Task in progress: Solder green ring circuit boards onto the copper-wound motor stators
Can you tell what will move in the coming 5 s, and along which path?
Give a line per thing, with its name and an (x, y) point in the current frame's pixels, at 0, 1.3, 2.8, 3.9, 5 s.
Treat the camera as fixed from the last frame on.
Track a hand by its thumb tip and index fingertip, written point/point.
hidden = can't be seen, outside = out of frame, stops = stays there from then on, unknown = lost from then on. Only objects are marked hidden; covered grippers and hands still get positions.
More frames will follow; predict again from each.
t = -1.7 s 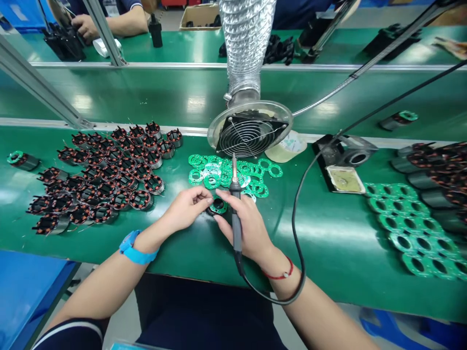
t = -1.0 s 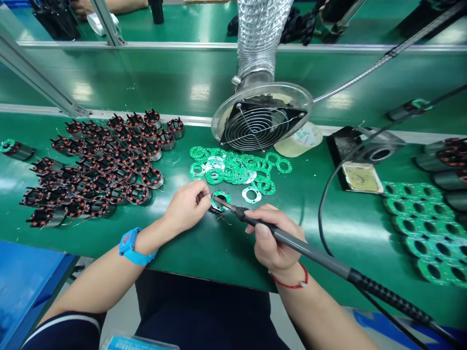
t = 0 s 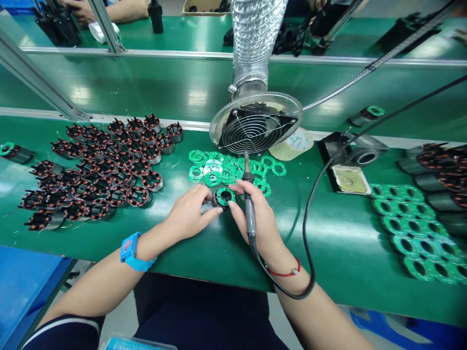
soldering iron: (250, 206) (269, 224) (235, 214) (283, 238) (243, 214)
copper-wound stator with green ring board: (223, 198) (216, 206) stops
left hand: (217, 208)/(210, 203) (205, 199)/(205, 202) (207, 203)/(208, 206) (204, 200)/(203, 209) (204, 200)/(203, 206)
right hand: (228, 204)/(234, 182) (246, 216)/(244, 201) (218, 214)/(218, 189) (248, 224)/(243, 211) (227, 208)/(225, 188)

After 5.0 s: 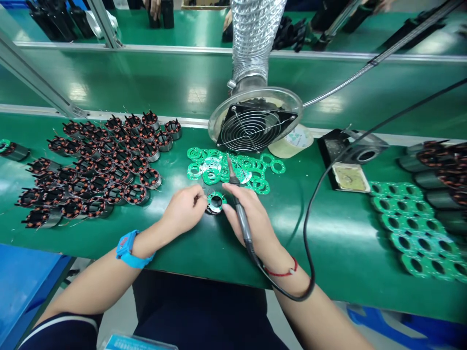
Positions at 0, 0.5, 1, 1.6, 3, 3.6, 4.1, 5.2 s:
soldering iron: (241, 212) (239, 213) (236, 212) (244, 212) (323, 181) (331, 191) (311, 198) (251, 225)
copper-wound stator with green ring board: (215, 203) (212, 206) (224, 222) (238, 237) (179, 83) (138, 101) stops
copper-wound motor stator: hidden hidden hidden hidden hidden (150, 143) (193, 212) (210, 199)
green ring circuit board: hidden hidden hidden hidden hidden hidden (224, 206) (238, 214)
left hand: (202, 198)/(201, 204) (217, 211)/(216, 189) (215, 211)/(218, 182) (216, 212)/(218, 189) (178, 93)/(171, 90) (171, 158)/(169, 152) (179, 220)/(185, 206) (214, 212)/(215, 186)
right hand: (225, 205)/(223, 185) (222, 204)/(223, 188) (220, 206)/(223, 186) (229, 200)/(230, 182) (308, 168)/(310, 148) (312, 173)/(308, 157) (287, 190)/(291, 176) (242, 221)/(235, 209)

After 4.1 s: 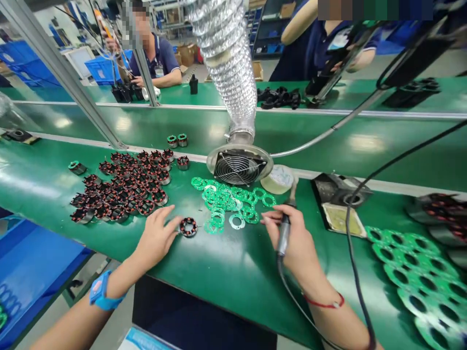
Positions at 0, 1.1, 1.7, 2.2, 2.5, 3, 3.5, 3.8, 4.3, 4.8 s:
soldering iron: (285, 229) (236, 248) (283, 284) (279, 286) (277, 284) (267, 293) (254, 302) (267, 296) (262, 280) (246, 246)
copper-wound motor stator: (188, 227) (202, 218) (205, 235) stops
green ring circuit board: (214, 227) (225, 236) (223, 231) (223, 231) (223, 231) (223, 231) (223, 231) (223, 231) (223, 231) hidden
left hand: (176, 232)/(182, 221) (203, 229)/(207, 208) (208, 248)/(211, 220) (208, 246)/(210, 225) (209, 246)/(211, 226) (210, 247)/(213, 227) (211, 247)/(213, 227) (211, 248)/(213, 228) (211, 246)/(209, 225) (209, 250)/(215, 226)
right hand: (265, 220)/(270, 209) (229, 244)/(223, 231) (254, 261)/(249, 251) (248, 265)/(243, 256) (248, 265)/(244, 256) (244, 268)/(238, 260) (237, 274)/(230, 264) (246, 272)/(241, 257) (245, 258)/(242, 240) (225, 231)/(228, 219)

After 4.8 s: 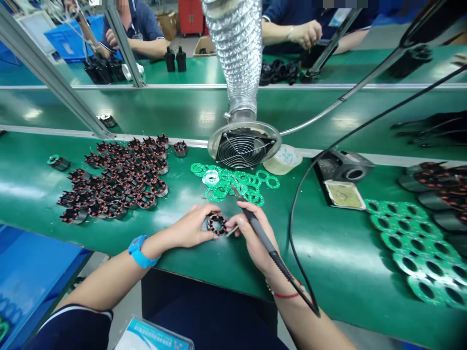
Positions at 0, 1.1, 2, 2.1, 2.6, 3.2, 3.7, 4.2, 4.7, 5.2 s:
soldering iron: (259, 231) (265, 238) (240, 215) (244, 217) (249, 224) (258, 225) (256, 225) (248, 216) (236, 220) (258, 225)
copper-wound motor stator: (215, 225) (236, 217) (230, 208) (230, 209) (232, 212) (230, 213) (230, 211) (229, 210) (220, 209) (221, 210)
green ring circuit board: hidden hidden (231, 205) (231, 207) (232, 210) (231, 211) (230, 209) (230, 208) (221, 208) (221, 209)
left hand: (218, 238)/(222, 213) (229, 212)/(222, 220) (223, 211)/(230, 199) (222, 212)/(229, 200) (236, 218)/(242, 204) (233, 219)/(241, 206) (233, 216)/(238, 194) (225, 223)/(232, 196) (218, 206)/(216, 209) (212, 204)/(211, 207)
right hand: (236, 218)/(237, 205) (243, 228)/(257, 211) (227, 211)/(227, 195) (226, 213)/(230, 196) (240, 219)/(238, 199) (241, 220)/(247, 203) (242, 216)/(244, 203) (236, 218)/(233, 198) (219, 217)/(221, 198) (238, 215)/(238, 199)

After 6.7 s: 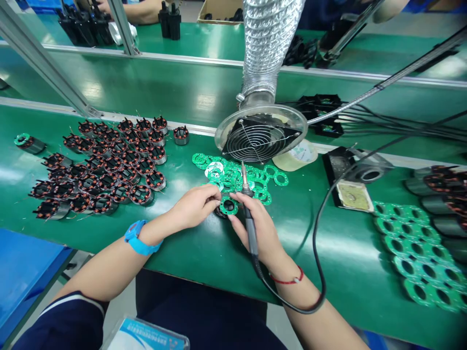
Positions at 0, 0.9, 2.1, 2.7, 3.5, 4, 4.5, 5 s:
soldering iron: (250, 222) (277, 230) (278, 229) (253, 218) (246, 226) (252, 228) (246, 230) (281, 232)
right hand: (231, 215)/(235, 192) (253, 218)/(251, 202) (255, 218)/(258, 197) (232, 214)/(239, 190) (228, 221)/(229, 198) (234, 217)/(234, 197) (233, 220)/(228, 200) (254, 216)/(259, 194)

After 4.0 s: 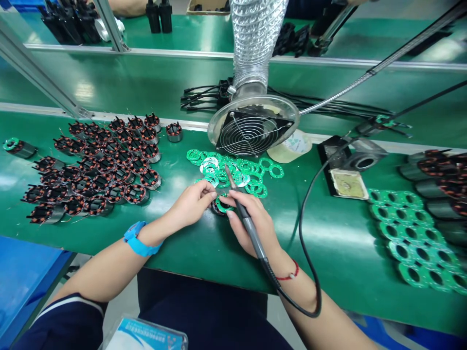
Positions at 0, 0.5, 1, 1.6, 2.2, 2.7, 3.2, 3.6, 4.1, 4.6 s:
soldering iron: (247, 222) (242, 224) (275, 224) (292, 241) (259, 217) (250, 215) (245, 221) (246, 217) (252, 223) (279, 227)
left hand: (217, 194)/(215, 197) (215, 197)/(213, 202) (216, 193)/(212, 198) (215, 193)/(213, 199) (213, 193)/(212, 199) (222, 216)/(228, 192) (224, 214)/(232, 192) (221, 211)/(226, 192) stops
right hand: (229, 212)/(228, 192) (228, 215)/(222, 195) (249, 209)/(253, 187) (254, 221)/(245, 212) (239, 207)/(243, 185) (230, 207)/(237, 188) (225, 213)/(235, 192) (227, 210)/(238, 190) (231, 214)/(243, 194) (262, 205)/(264, 187)

